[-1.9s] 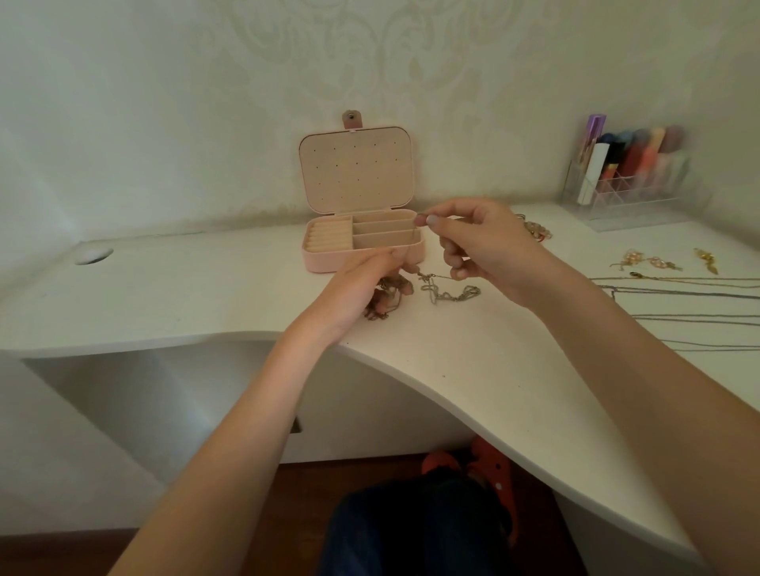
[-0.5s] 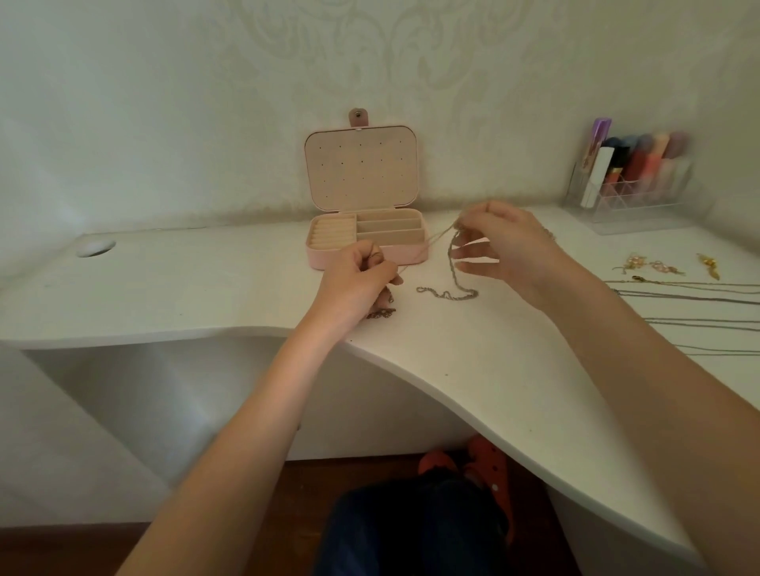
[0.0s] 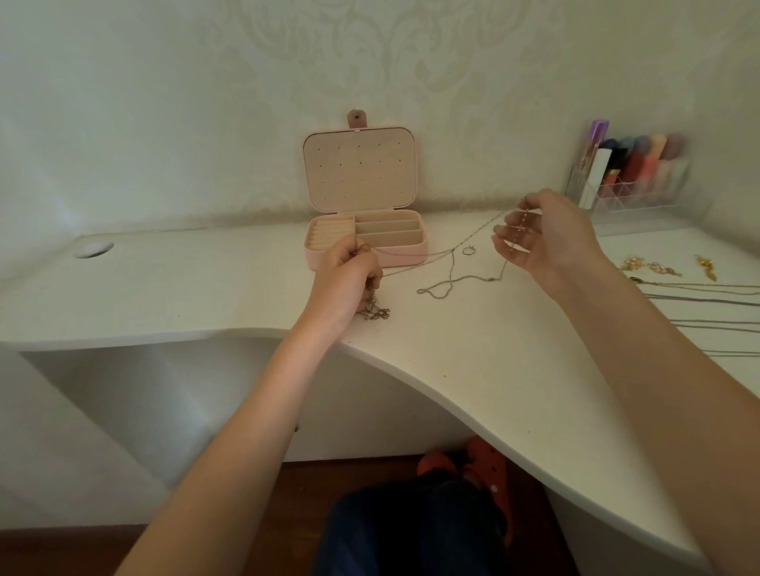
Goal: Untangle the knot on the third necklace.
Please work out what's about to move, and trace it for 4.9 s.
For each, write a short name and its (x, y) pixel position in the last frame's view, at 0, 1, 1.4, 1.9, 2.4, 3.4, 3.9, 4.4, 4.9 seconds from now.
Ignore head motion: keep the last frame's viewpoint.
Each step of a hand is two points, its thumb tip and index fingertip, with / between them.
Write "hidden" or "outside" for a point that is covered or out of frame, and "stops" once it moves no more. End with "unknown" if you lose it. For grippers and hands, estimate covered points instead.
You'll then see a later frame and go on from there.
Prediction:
tangled silver necklace chains: (410, 276) (399, 286) (377, 287) (377, 287) (377, 289) (390, 270) (401, 273) (393, 281) (384, 280)
left hand: (367, 270)/(361, 264) (357, 261)/(363, 250) (377, 251)/(396, 235) (376, 263)/(405, 256) (375, 254)/(409, 257) (388, 257)/(392, 251) (399, 251)/(405, 253) (402, 255)/(406, 255) (385, 244)/(388, 254)
right hand: (521, 206)/(518, 206) (505, 206)/(492, 214) (410, 244)/(410, 245) (407, 245)/(389, 244) (401, 244)/(399, 252) (411, 238)/(416, 239) (419, 218)/(412, 241) (409, 220)/(411, 251) (398, 253)/(399, 261)

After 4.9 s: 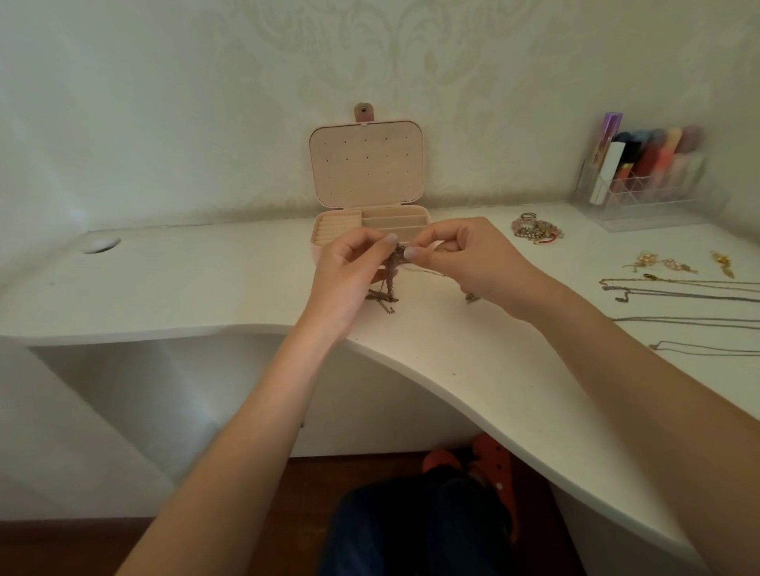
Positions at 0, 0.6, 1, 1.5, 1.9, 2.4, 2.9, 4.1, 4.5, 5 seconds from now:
tangled silver necklace chains: (392, 276) (406, 275) (411, 274) (406, 271) (398, 272) (401, 269) (406, 280) (405, 276) stops
left hand: (393, 239)/(396, 250) (402, 252)/(403, 243) (399, 257)/(404, 248) (384, 257)/(387, 255) (371, 256)/(378, 249) (389, 249)/(391, 248) (405, 250)/(402, 257) (382, 250)/(379, 250) (379, 243)/(408, 238) (398, 253)/(408, 232)
right hand: (406, 248)/(407, 257) (412, 247)/(415, 251) (416, 247)/(418, 251) (428, 244)/(435, 252) (414, 238)/(413, 249) (428, 213)/(422, 235) (408, 234)/(402, 247) (434, 216)/(456, 243) (417, 218)/(426, 227) (427, 207)/(430, 218)

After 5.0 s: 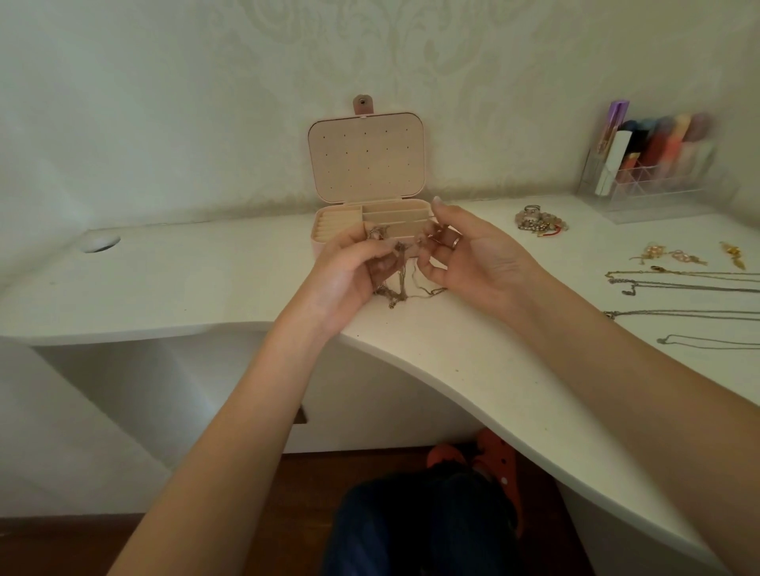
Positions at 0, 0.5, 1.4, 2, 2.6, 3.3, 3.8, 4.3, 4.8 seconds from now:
tangled silver necklace chains: (403, 270) (403, 269) (407, 291) (405, 291) (391, 286) (402, 290) (397, 294) (392, 296) (397, 289)
left hand: (399, 248)/(409, 227) (390, 230)/(410, 216) (391, 239)/(404, 204) (318, 233)/(341, 221) (363, 221)/(370, 261) (322, 208)/(343, 245) (321, 211)/(381, 250) (328, 216)/(399, 236) (366, 232)/(398, 233)
right hand: (428, 201)/(432, 211) (407, 238)/(400, 230) (429, 220)/(432, 236) (420, 247)/(419, 260) (381, 258)/(382, 268) (472, 182)/(472, 190) (453, 198)/(456, 206) (358, 259)/(378, 244) (403, 233)/(398, 215)

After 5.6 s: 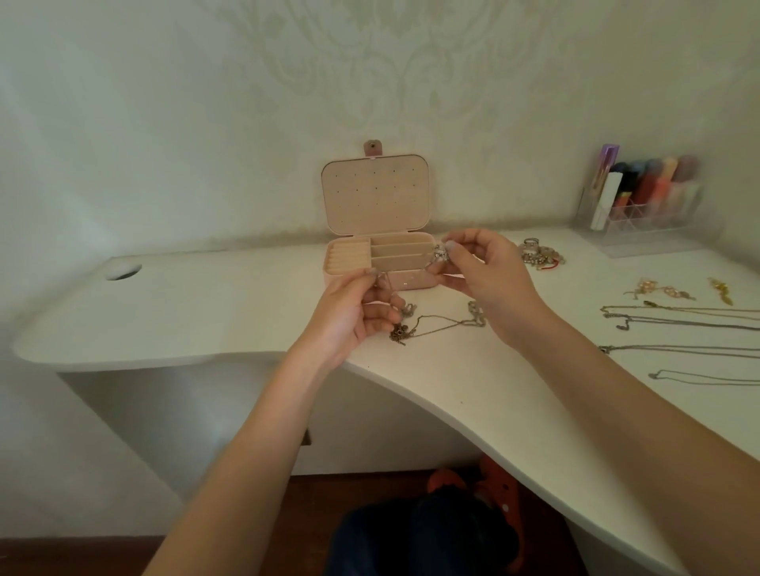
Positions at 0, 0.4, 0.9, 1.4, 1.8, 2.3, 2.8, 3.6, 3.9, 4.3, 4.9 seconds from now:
tangled silver necklace chains: (405, 321) (404, 314) (409, 302) (419, 295) (421, 296) (418, 296) (417, 296) (418, 295) (418, 295) (414, 308) (403, 301)
left hand: (376, 272)/(388, 284) (376, 272)/(380, 287) (381, 275)/(386, 288) (441, 207)/(440, 204) (439, 217)/(437, 207) (422, 222)/(430, 222) (399, 204)/(417, 215) (429, 192)/(430, 205) (417, 195)/(420, 200) (403, 214)/(421, 210) (426, 204)/(406, 210)
right hand: (447, 244)/(443, 242) (459, 199)/(453, 197) (464, 168)/(459, 164) (440, 186)/(434, 184) (441, 185)/(433, 182) (442, 182)/(437, 191) (442, 177)/(439, 183) (429, 180)/(433, 186) (425, 182)/(431, 189) (419, 191)/(429, 197) (435, 170)/(438, 187)

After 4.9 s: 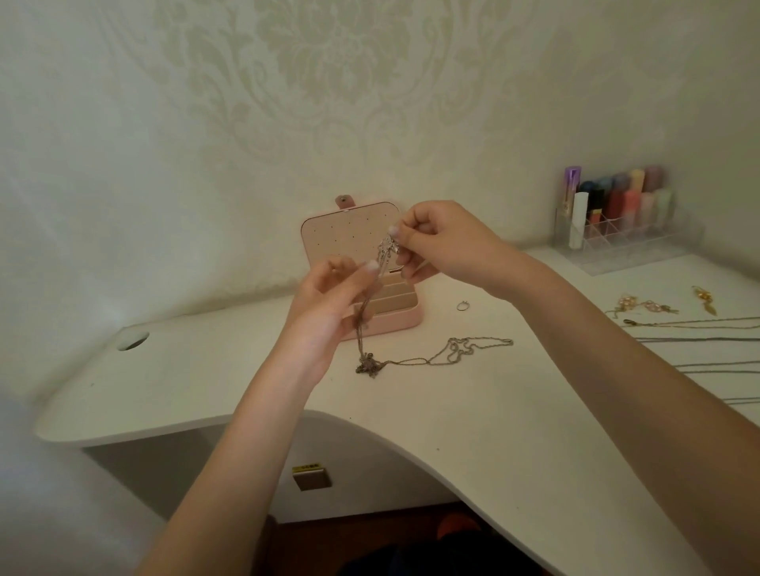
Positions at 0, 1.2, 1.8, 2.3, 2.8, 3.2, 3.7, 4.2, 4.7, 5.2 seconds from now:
tangled silver necklace chains: (372, 354) (386, 356) (394, 353) (393, 353) (395, 353) (394, 355) (395, 354) (377, 355) (347, 334) (394, 350)
left hand: (379, 263)/(364, 268) (376, 268)/(393, 281) (388, 271)/(394, 264) (378, 273)/(386, 277) (372, 271)/(384, 267) (389, 272)/(391, 270) (388, 269)/(394, 276) (330, 300)/(330, 292) (315, 298)/(324, 299) (376, 322)/(363, 361)
right hand: (388, 226)/(393, 242) (392, 224)/(393, 235) (382, 232)/(388, 244) (384, 240)/(393, 248) (384, 242)/(394, 248) (382, 242)/(393, 251) (369, 267)/(390, 275) (402, 218)/(418, 223) (398, 237)/(411, 243) (504, 285)/(506, 305)

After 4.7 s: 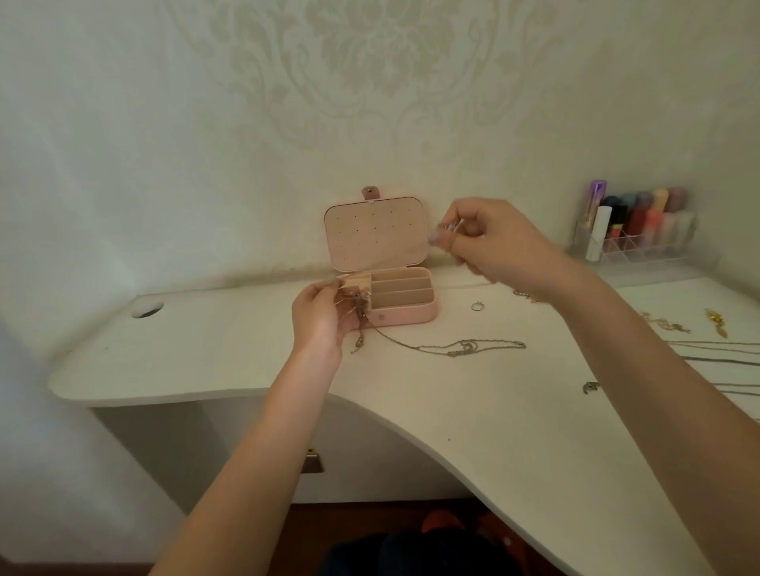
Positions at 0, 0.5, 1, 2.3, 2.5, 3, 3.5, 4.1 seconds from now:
tangled silver necklace chains: (367, 321) (412, 341) (418, 349) (377, 348) (375, 344) (382, 342) stops
left hand: (336, 284)/(345, 285) (395, 313)/(378, 349) (390, 344)/(375, 341) (347, 288)/(352, 288) (355, 332)/(370, 302) (379, 328)/(369, 318) (374, 319)/(381, 325) (374, 317)/(379, 328)
right hand: (429, 231)/(442, 238) (528, 288)/(530, 307) (518, 340)/(530, 354) (369, 337)/(365, 337) (377, 331)/(380, 324) (376, 318)/(378, 318) (389, 309)/(385, 310) (383, 312)/(387, 321)

